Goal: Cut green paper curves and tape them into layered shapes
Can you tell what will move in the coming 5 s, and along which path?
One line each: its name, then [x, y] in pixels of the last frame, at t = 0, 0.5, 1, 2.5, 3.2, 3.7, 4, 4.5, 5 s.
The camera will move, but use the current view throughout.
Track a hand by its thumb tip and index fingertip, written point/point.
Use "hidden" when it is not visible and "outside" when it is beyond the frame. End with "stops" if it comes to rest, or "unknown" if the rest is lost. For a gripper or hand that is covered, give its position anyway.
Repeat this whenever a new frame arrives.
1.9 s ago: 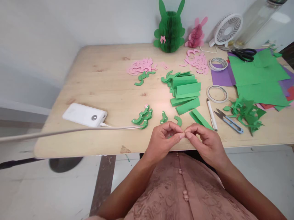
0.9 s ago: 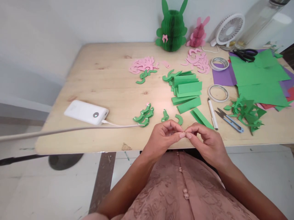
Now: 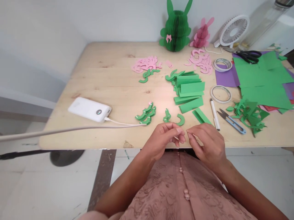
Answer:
tiny strip of white tape: [186, 132] [185, 132] [184, 132] [182, 134] [175, 130] [177, 132] [176, 131] [174, 128] [173, 129]
left hand: [184, 130]/[184, 137] [186, 131]/[182, 137] [184, 132]/[181, 137] [180, 134]/[181, 138] [145, 129]/[149, 125] [162, 129]/[163, 125] stops
right hand: [191, 135]/[187, 137] [189, 134]/[184, 136] [189, 135]/[183, 137] [183, 133]/[184, 136] [177, 131]/[177, 133] [179, 132]/[178, 135] [178, 131]/[177, 134] [177, 129]/[176, 132] [171, 133]/[171, 135]

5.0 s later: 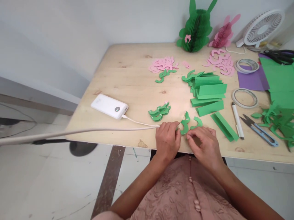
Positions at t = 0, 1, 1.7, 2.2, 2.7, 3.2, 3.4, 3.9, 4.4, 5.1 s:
left hand: [177, 129]/[179, 125] [179, 130]/[181, 131] [191, 135]/[186, 131] [189, 131]/[186, 128] [191, 131]/[188, 129] [191, 132]/[189, 129] [191, 131]/[188, 128] [191, 131]/[187, 129] [191, 132]/[189, 128] [194, 131]/[190, 131]
right hand: [188, 136]/[188, 138] [190, 136]/[188, 138] [193, 135]/[192, 137] stops

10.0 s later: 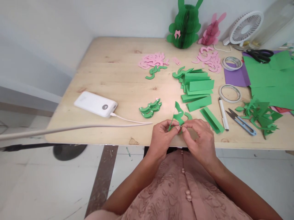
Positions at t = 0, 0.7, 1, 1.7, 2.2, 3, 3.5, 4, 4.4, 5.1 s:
wavy green paper cutout: [178, 116] [178, 116] [177, 116] [182, 116] [183, 117] [184, 117] [184, 117] [186, 117] [183, 117] [184, 123]
left hand: [182, 127]/[179, 130] [181, 127]/[179, 128] [181, 127]/[179, 128] [184, 127]/[181, 125] [183, 127]/[181, 122] [184, 126]/[179, 119] [186, 127]/[180, 120] [180, 125]/[178, 119] [181, 127]/[178, 122] [182, 131]/[180, 126]
right hand: [184, 128]/[182, 130] [186, 130]/[181, 130] [187, 129]/[181, 129] [186, 126]/[183, 130] [185, 125]/[184, 129] [187, 124]/[185, 129] [185, 127]/[186, 129] [185, 127]/[186, 129] [184, 126]/[182, 129] [186, 120]/[188, 129]

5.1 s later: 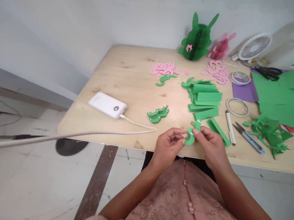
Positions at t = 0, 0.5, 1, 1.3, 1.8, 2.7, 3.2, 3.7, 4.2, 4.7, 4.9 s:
wavy green paper cutout: [193, 133] [184, 138] [170, 128] [168, 125] [171, 124] [165, 117] stops
stack of taped green paper curves: [158, 114] [158, 114] [158, 114] [158, 114] [161, 112] [161, 112] [162, 113] [163, 115] [162, 112] [161, 110] [164, 113]
left hand: [189, 140]/[186, 135] [180, 140]/[182, 136] [162, 127]/[161, 120] [154, 124]/[155, 113] [158, 121]/[160, 108] [158, 120]/[159, 108] [154, 115]/[159, 107] [155, 116]/[159, 114] [158, 118]/[161, 113] [153, 113]/[156, 109] [157, 117]/[160, 112]
right hand: [193, 129]/[194, 139] [189, 124]/[187, 131] [176, 117]/[175, 126] [171, 117]/[171, 118] [173, 116]/[171, 114] [178, 120]/[176, 112] [172, 137]/[167, 130] [169, 137]/[164, 130] stops

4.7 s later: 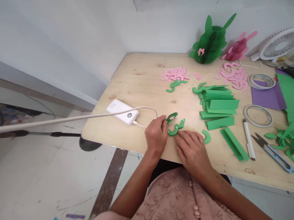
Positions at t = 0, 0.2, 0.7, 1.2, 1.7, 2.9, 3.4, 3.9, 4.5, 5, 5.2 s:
wavy green paper cutout: [176, 128] [176, 128] [178, 129] [174, 117] hidden hidden hidden hidden hidden hidden hidden
stack of taped green paper curves: [171, 117] [175, 121] [178, 126] [173, 115] stops
left hand: [164, 121]/[167, 117] [168, 125]/[171, 121] [174, 138]/[178, 134] [171, 125]/[174, 123] [164, 125]/[169, 117] [167, 126]/[159, 110] [158, 116]/[161, 107] [159, 110]/[163, 105] [176, 87]/[176, 84] unknown
right hand: [178, 145]/[173, 138] [178, 144]/[173, 138] [180, 145]/[175, 139] [174, 129]/[171, 126] [192, 141]/[188, 134] [206, 152]/[202, 144] stops

